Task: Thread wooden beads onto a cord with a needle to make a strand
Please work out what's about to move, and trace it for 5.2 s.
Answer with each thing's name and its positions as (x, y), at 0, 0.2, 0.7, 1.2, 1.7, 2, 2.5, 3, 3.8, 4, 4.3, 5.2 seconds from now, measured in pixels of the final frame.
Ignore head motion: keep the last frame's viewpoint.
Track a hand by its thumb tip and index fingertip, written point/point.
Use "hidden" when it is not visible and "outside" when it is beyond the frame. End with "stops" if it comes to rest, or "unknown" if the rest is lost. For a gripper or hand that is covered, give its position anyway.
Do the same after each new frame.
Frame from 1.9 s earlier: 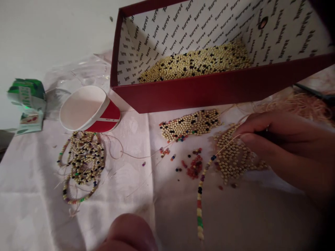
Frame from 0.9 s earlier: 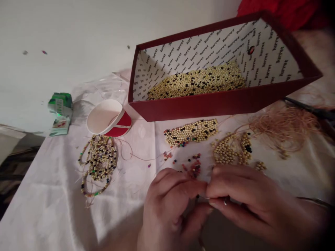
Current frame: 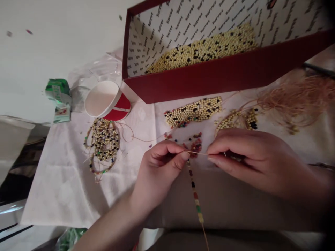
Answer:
cord strung with multicolored beads: (193, 185) (193, 190) (196, 194) (200, 194) (199, 194) (191, 175) (183, 175) (174, 175) (181, 203) (190, 209) (180, 219) outside
left hand: (191, 153)/(188, 157) (192, 153)/(191, 157) (195, 158)/(198, 160) (194, 160)/(204, 156) (196, 159)/(198, 160) (170, 139)/(172, 143) (153, 131)/(156, 132) (149, 131)/(151, 132) (156, 140)/(158, 143) (160, 146)/(162, 148) (157, 150)/(159, 151) (156, 180)/(159, 171)
right hand: (213, 155)/(213, 163) (212, 155)/(213, 163) (210, 154)/(209, 160) (209, 152)/(208, 160) (206, 153)/(206, 161) (209, 151)/(206, 159) (209, 148)/(207, 156) (217, 131)/(217, 138) (219, 110)/(221, 116) (213, 109)/(216, 115) (226, 100)/(224, 107) (225, 102)/(225, 109)

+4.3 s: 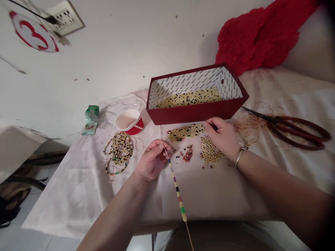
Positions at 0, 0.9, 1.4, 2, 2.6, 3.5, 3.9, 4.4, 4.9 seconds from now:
cord strung with multicolored beads: (177, 189) (174, 202) (174, 202) (176, 192) (183, 178) (182, 170) (184, 170) (184, 173) (184, 176)
left hand: (165, 145)/(166, 148) (166, 152)/(167, 153) (166, 151)/(167, 153) (165, 147)/(167, 151) (174, 148)/(173, 152) (178, 148)/(176, 152) (179, 148)/(177, 151) stops
right hand: (204, 123)/(205, 128) (205, 125)/(206, 130) (204, 126)/(206, 130) (203, 127)/(204, 131) (199, 141)/(196, 142) (198, 137)/(196, 137) (197, 135)/(197, 138) (198, 135)/(198, 137) (194, 138)/(195, 140)

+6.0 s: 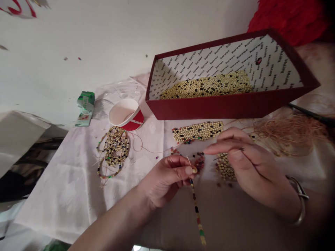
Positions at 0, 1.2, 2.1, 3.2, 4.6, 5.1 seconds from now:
long metal needle: (228, 154) hidden (214, 177) (205, 169) (198, 170) (204, 170)
left hand: (198, 169)/(192, 173) (193, 164)/(191, 166) (196, 164)/(191, 167) (192, 164)/(188, 169) (191, 160)/(186, 167) (198, 167)/(193, 172)
right hand: (226, 149)/(206, 153) (215, 178)/(198, 179) (206, 171)/(203, 177) (204, 169)/(199, 174) (213, 171)/(206, 174) (219, 169)/(214, 176)

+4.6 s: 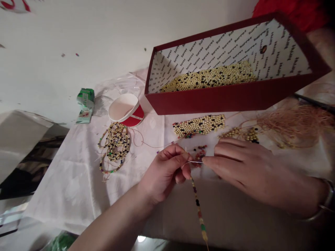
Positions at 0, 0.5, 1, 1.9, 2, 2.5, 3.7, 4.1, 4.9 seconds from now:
cord strung with multicolored beads: (197, 202) (201, 204) (201, 206) (202, 211) (204, 211) (204, 211) (203, 210) (201, 217) (206, 207)
long metal needle: (199, 162) (205, 163) (220, 162) (228, 165) (227, 164) (226, 166) (256, 146) (243, 156) (264, 126)
small cream wooden bead: hidden hidden (226, 161) (201, 167) (201, 168) (202, 169) hidden hidden hidden
left hand: (191, 153)/(186, 160) (199, 160)/(193, 165) (201, 165)/(194, 168) (203, 165)/(198, 170) (204, 165)/(199, 169) (209, 168)/(202, 167) (199, 168)/(208, 167) (210, 174)/(209, 171) (203, 162)/(197, 166)
right hand: (214, 164)/(207, 167) (220, 161)/(215, 169) (216, 166)/(209, 153) (206, 165)/(205, 171) (207, 162)/(204, 169) (206, 164)/(208, 173) (223, 150)/(220, 168) (214, 160)/(209, 168) (234, 125)/(220, 131)

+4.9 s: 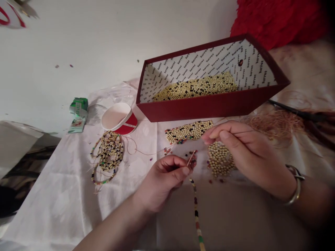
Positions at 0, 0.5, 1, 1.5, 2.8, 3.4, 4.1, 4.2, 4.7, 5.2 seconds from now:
cord strung with multicolored beads: (196, 213) (197, 210) (195, 204) (198, 206) (194, 209) (196, 212) (195, 211) (195, 212) (194, 207) (195, 210)
long metal needle: (242, 132) (228, 140) (217, 145) (208, 150) (231, 173) (215, 173) (217, 175) (217, 175) (215, 176) (213, 173)
left hand: (192, 168)/(188, 172) (185, 161)/(179, 158) (185, 162)/(187, 158) (186, 161)/(191, 159) (191, 165)/(191, 167) (191, 167)/(193, 170) (190, 168)/(190, 171) (190, 168)/(190, 171) (191, 167)/(190, 171) (193, 168)/(192, 175)
right hand: (218, 131)/(207, 138) (201, 138)/(199, 142) (197, 138)/(196, 141) (196, 146)/(195, 149) (208, 166)/(197, 174) (207, 167)/(198, 172) (208, 173)/(198, 178) (208, 173)/(198, 178) (205, 171)/(193, 173) (195, 170)/(189, 172)

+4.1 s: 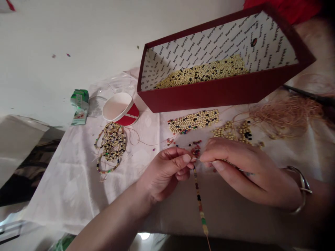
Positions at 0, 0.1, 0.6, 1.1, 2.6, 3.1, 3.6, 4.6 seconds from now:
long metal needle: (222, 163) (222, 163) (220, 164) (218, 161) (202, 154) (210, 161) (205, 163) (215, 154)
small cream wooden bead: (193, 160) (193, 160) (193, 158) hidden (206, 154) hidden hidden hidden
left hand: (194, 156)/(193, 160) (194, 157)/(193, 160) (195, 155)/(193, 160) (197, 157)/(195, 163) (187, 153)/(187, 164) (180, 144)/(195, 156) (183, 147)/(199, 158) (179, 147)/(196, 149)
right hand: (213, 161)/(202, 166) (212, 161)/(202, 166) (210, 159)/(197, 161) (198, 158)/(192, 161) (198, 172)/(198, 167) (199, 160)/(200, 172) (199, 162)/(201, 172) (206, 152)/(214, 165)

